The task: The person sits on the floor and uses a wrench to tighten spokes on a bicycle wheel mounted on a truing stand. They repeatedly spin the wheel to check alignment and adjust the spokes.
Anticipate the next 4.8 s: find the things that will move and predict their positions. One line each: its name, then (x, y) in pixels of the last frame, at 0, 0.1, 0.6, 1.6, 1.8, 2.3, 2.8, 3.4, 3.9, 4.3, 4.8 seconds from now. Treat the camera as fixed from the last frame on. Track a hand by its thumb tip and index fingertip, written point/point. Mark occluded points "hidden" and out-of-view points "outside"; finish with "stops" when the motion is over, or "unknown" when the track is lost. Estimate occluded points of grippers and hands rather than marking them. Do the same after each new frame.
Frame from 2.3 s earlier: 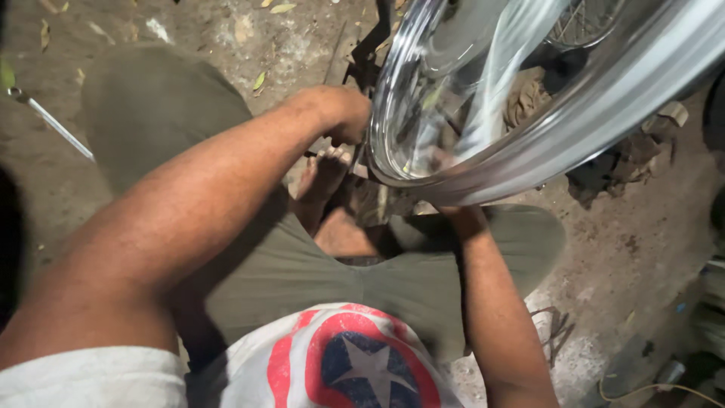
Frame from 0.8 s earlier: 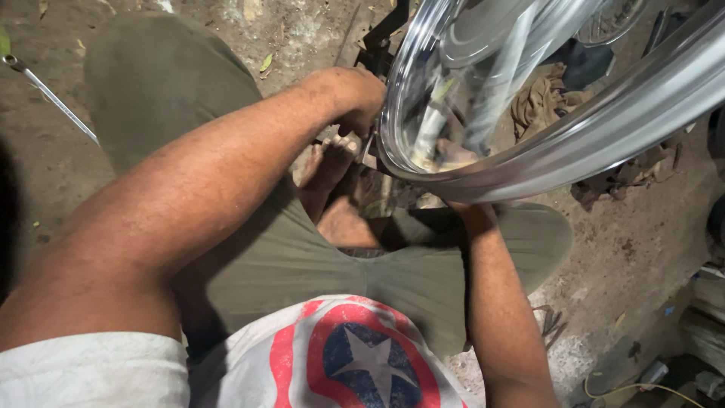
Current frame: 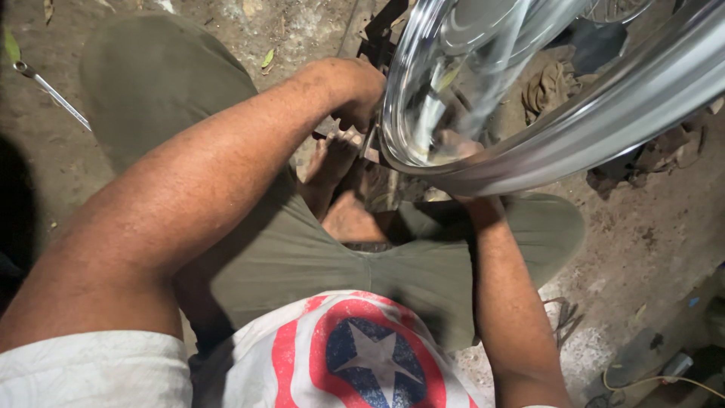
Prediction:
silver alloy wheel: hidden hidden hidden hidden hidden hidden (536, 17) (581, 37) (590, 45) (592, 40) (602, 31)
left hand: (354, 130)/(351, 124) (355, 129)/(354, 124) (359, 125)/(363, 117) (357, 131)/(358, 118) (352, 129)/(355, 118) (353, 130)/(357, 120) (365, 130)/(363, 117) (370, 120)/(373, 109) (367, 124)/(376, 114) stops

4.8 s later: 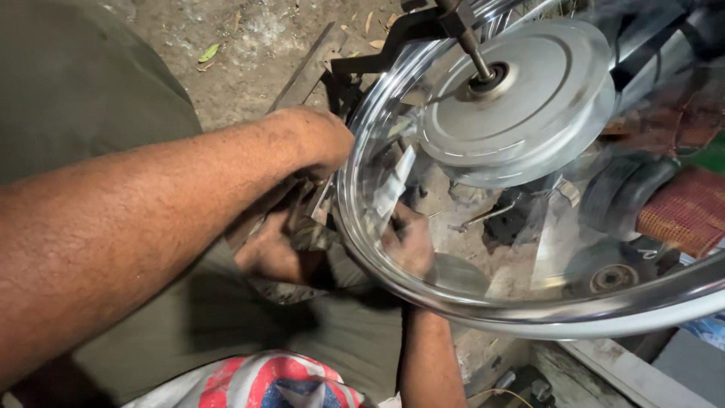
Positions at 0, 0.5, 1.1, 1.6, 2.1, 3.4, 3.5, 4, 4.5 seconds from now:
silver alloy wheel: (530, 156) (527, 154) (525, 154) (537, 148) (534, 148) (542, 128) (545, 128) (546, 124) (532, 143)

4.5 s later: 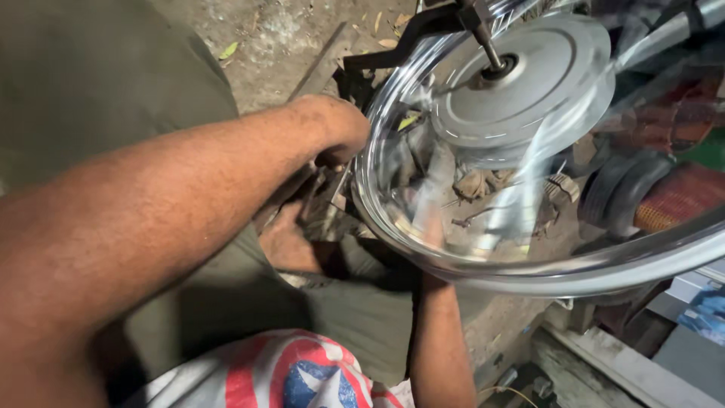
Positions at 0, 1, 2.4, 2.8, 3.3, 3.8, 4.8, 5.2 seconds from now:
silver alloy wheel: (538, 136) (534, 136) (532, 140) (523, 137) (491, 156) (497, 160) (285, 9) (296, 8)
left hand: (327, 159)/(331, 155) (334, 162)/(338, 151) (332, 171)/(340, 156) (329, 167)/(338, 154) (324, 171)/(325, 152) (323, 169)/(323, 155) (285, 93)/(283, 78) (284, 92)/(282, 75)
right hand: (394, 211)/(393, 198) (396, 214)/(399, 203) (397, 213)/(399, 197) (391, 209)/(396, 194) (375, 203)/(383, 188) (380, 203)/(391, 187) (362, 204)/(368, 192) (358, 203)/(362, 191)

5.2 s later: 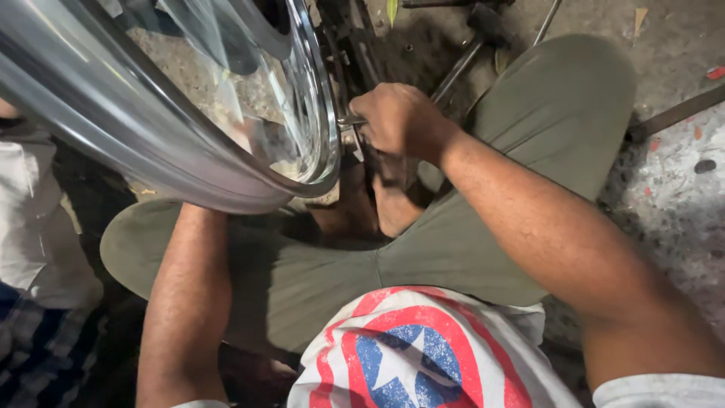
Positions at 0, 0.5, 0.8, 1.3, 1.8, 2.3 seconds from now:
silver alloy wheel: (193, 85) (189, 82) (194, 80) (205, 80) (213, 76) (229, 78)
left hand: (257, 123)/(249, 115) (263, 119)/(253, 108) (265, 116)/(254, 104) (268, 112)/(255, 98) (278, 146)/(269, 125) (313, 181)/(302, 167)

